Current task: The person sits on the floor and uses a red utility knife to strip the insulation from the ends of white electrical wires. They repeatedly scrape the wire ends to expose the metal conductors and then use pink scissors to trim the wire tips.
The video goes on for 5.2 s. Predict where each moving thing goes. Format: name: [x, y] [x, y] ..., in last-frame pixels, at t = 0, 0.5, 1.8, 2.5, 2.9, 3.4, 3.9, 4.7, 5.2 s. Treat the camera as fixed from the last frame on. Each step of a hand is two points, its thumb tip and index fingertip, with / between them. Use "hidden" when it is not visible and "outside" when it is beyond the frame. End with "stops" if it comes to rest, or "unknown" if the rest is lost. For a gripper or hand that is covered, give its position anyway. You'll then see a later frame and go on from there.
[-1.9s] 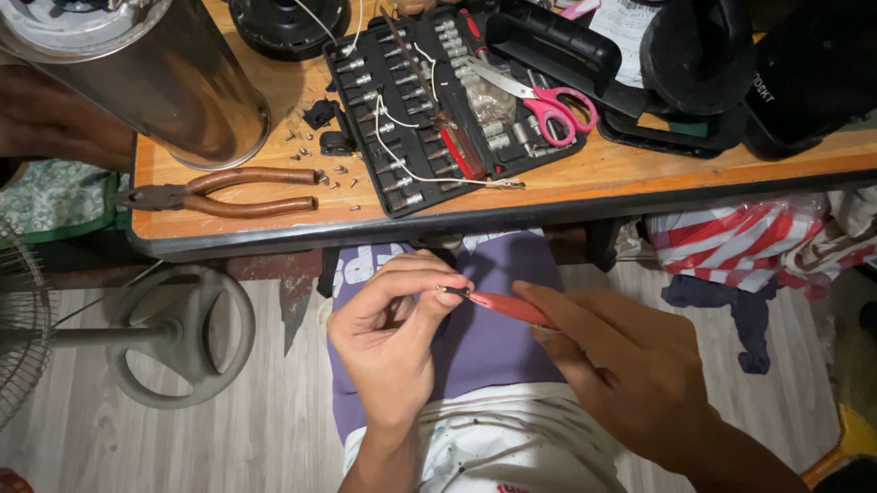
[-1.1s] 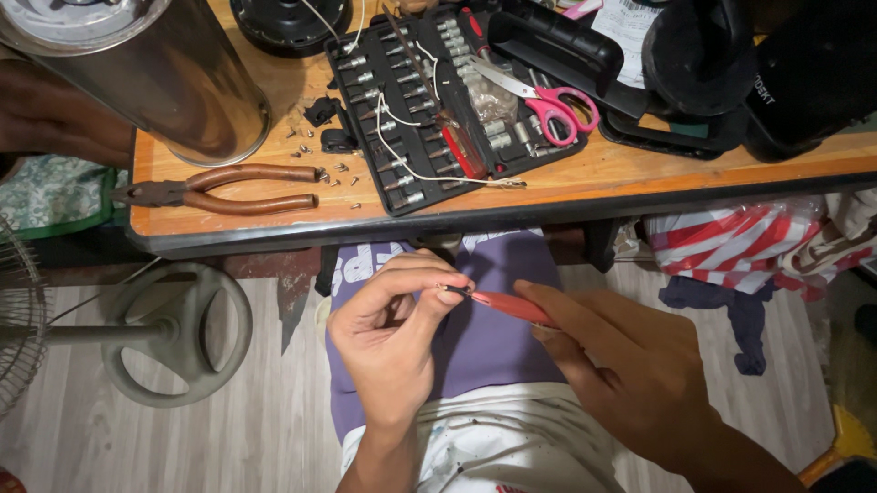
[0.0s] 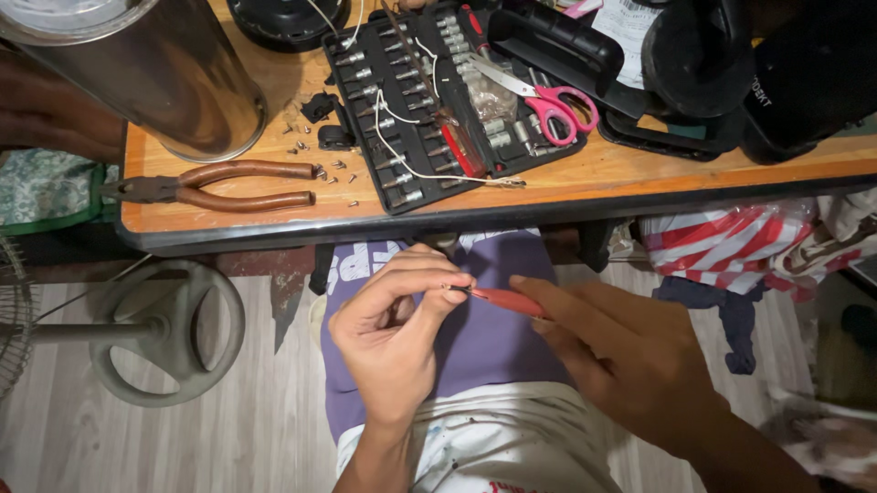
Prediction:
red utility knife: [515, 301] [519, 304] [523, 307] [571, 292] [710, 347] [746, 340] [675, 286] [596, 261] [577, 263]
short black wire: [460, 289] [462, 293] [464, 293] [519, 271] [660, 310] [638, 293] [615, 255] [534, 236] [517, 240]
left hand: [459, 285]/[456, 277] [461, 284]/[456, 281] [464, 289]/[460, 279] [518, 271]/[516, 261] [651, 302]/[657, 293] [630, 294]/[636, 278] [608, 255]/[617, 251] [532, 234]/[532, 225] [518, 237]/[517, 229]
right hand: [538, 322]/[524, 276] [541, 324]/[530, 279] [543, 327]/[533, 282] [591, 322]/[590, 275] [717, 374]/[711, 330] [747, 369]/[779, 338] [692, 317]/[698, 277] [620, 287]/[621, 235] [597, 288]/[597, 242]

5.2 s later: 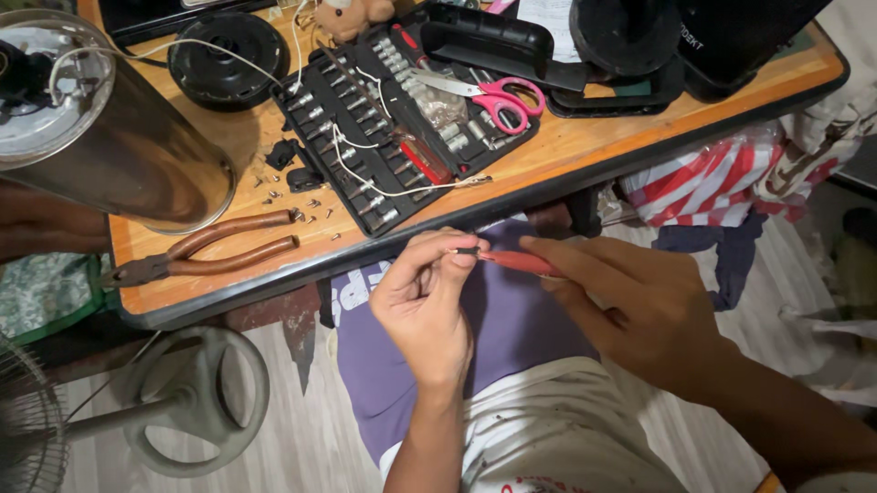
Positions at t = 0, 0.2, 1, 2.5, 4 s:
short black wire: [466, 251] [467, 253] [471, 256] [478, 269] [459, 262]
left hand: [466, 247]/[463, 240] [466, 250]/[464, 241] [473, 254]/[465, 244] [479, 270]/[477, 258] [467, 268]/[457, 249]
right hand: [549, 281]/[535, 238] [549, 284]/[536, 238] [550, 283]/[542, 238] [558, 289]/[537, 252] [532, 297]/[516, 249]

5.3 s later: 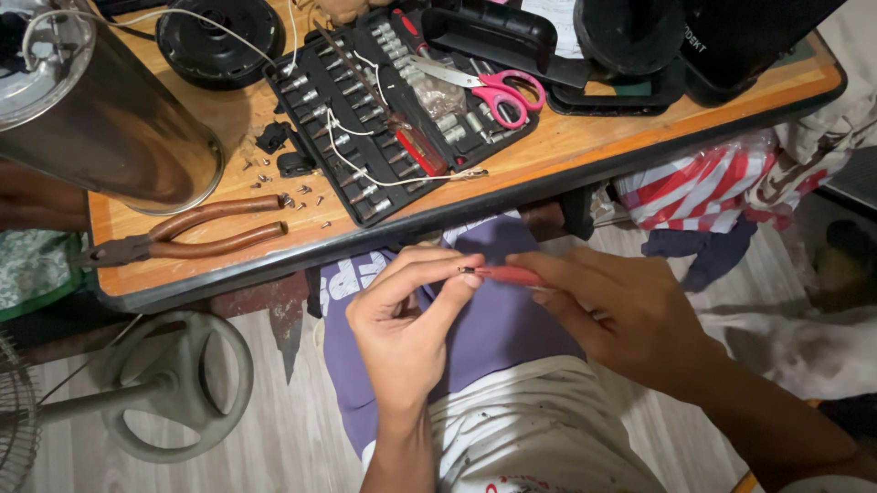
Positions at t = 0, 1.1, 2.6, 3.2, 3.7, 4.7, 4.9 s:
red utility knife: [514, 275] [483, 216] [503, 109] outside outside outside outside
short black wire: [467, 270] [448, 212] [470, 141] outside outside outside outside
left hand: [473, 276]/[470, 258] [455, 223]/[448, 211] [464, 144]/[456, 129] outside outside outside outside
right hand: [534, 294]/[514, 257] [506, 236]/[494, 199] [487, 139]/[486, 127] outside outside outside outside

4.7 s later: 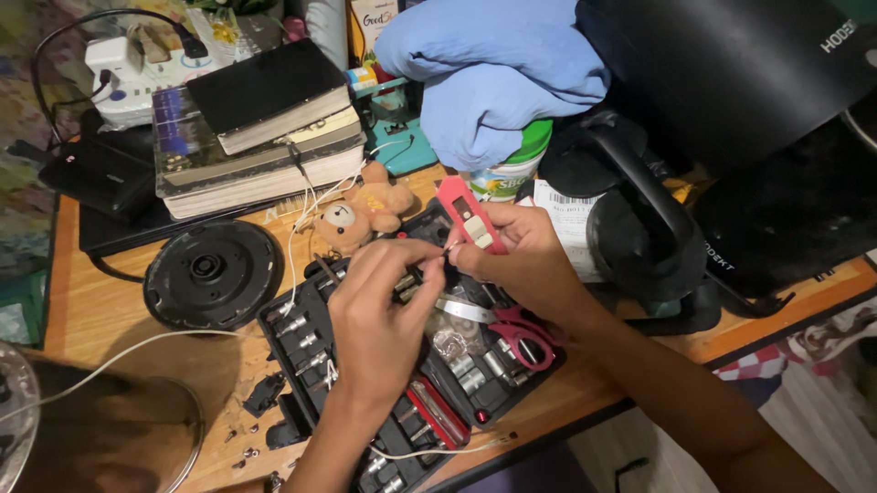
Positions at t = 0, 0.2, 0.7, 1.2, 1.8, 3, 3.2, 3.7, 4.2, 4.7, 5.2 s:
red utility knife: [471, 216] [471, 217] [472, 217] [471, 217] [469, 220] [473, 222] [471, 219] [467, 214] [473, 230] [467, 237] [473, 238]
left hand: [436, 262]/[427, 253] [440, 263]/[432, 259] [440, 265]/[432, 258] [441, 267]/[433, 258] [438, 272]/[433, 259] [452, 273]/[440, 267] [445, 274]/[440, 266] [446, 279]/[454, 271] [440, 271]/[434, 259] [440, 274]/[437, 266] [436, 265]/[428, 261]

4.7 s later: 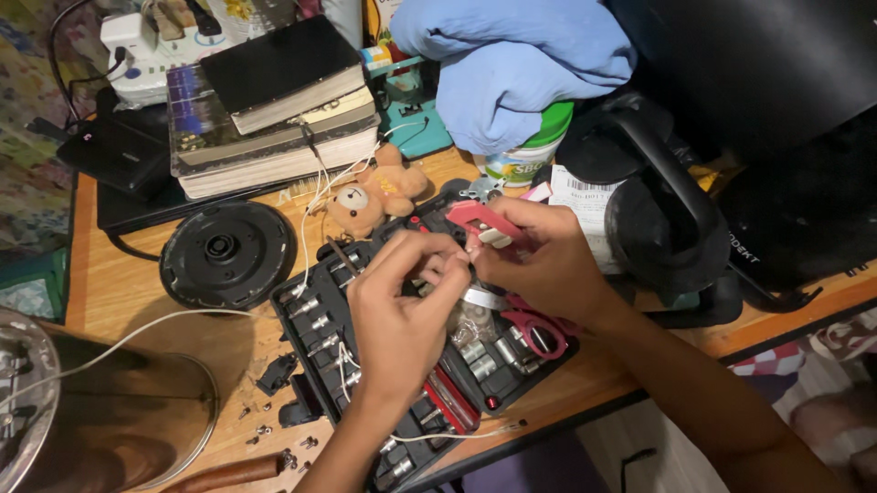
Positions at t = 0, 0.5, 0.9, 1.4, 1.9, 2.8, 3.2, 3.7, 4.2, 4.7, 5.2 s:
red utility knife: [484, 223] [490, 224] [474, 293] [481, 244] [464, 269] [417, 248] [446, 220] [417, 220] [414, 263] [466, 192] [453, 208]
short black wire: [467, 252] [460, 244] [456, 270] [457, 257] hidden hidden hidden hidden hidden [426, 229] [423, 231]
left hand: [456, 260]/[453, 251] [452, 250]/[444, 246] [446, 258]/[446, 258] [452, 254]/[453, 241] [445, 261]/[447, 251] [425, 237]/[424, 236] [431, 220]/[424, 217] [398, 228]/[393, 226] [361, 213]/[361, 207] [409, 249]/[403, 233] [407, 238]/[407, 222]
right hand: [474, 256]/[472, 244] [472, 245]/[469, 224] [476, 284]/[471, 264] [476, 257]/[472, 237] [473, 270]/[470, 248] [447, 258]/[453, 234] [457, 236]/[455, 216] [429, 236]/[430, 219] [420, 273]/[417, 252] [445, 226]/[445, 214] [433, 238]/[431, 222]

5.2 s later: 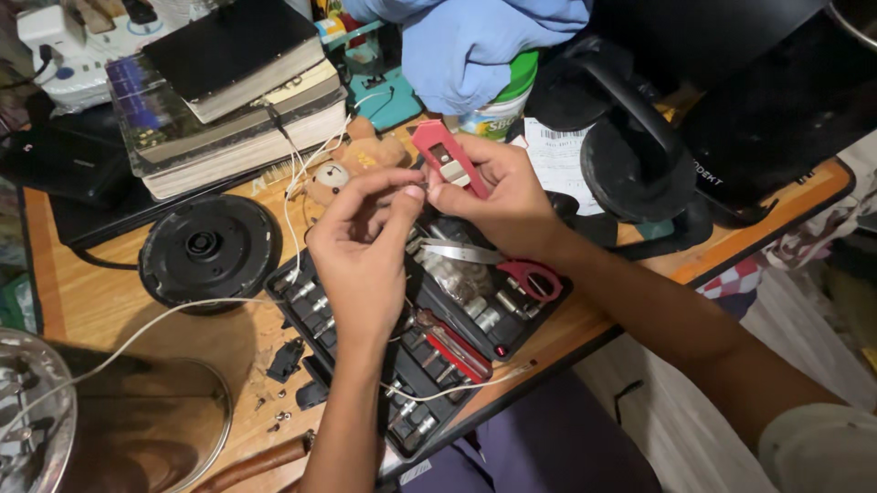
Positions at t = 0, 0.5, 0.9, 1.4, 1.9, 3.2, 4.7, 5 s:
red utility knife: [451, 159] [459, 149] [457, 155] [446, 157] [444, 162] [423, 168] [388, 180] [388, 179]
short black wire: [425, 185] [421, 180] [420, 173] [422, 177] [422, 182] [372, 175] [346, 178] [351, 178]
left hand: [412, 193]/[409, 177] [407, 189]/[406, 173] [413, 184]/[401, 171] [416, 186]/[409, 174] [416, 192]/[406, 179] [364, 186]/[358, 163] [341, 187]/[334, 169] [348, 187]/[340, 170]
right hand: [435, 192]/[430, 176] [444, 185]/[436, 154] [438, 177]/[428, 152] [435, 172]/[434, 158] [434, 180]/[430, 164] [426, 184]/[410, 143] [435, 197]/[408, 169] [437, 197]/[408, 169]

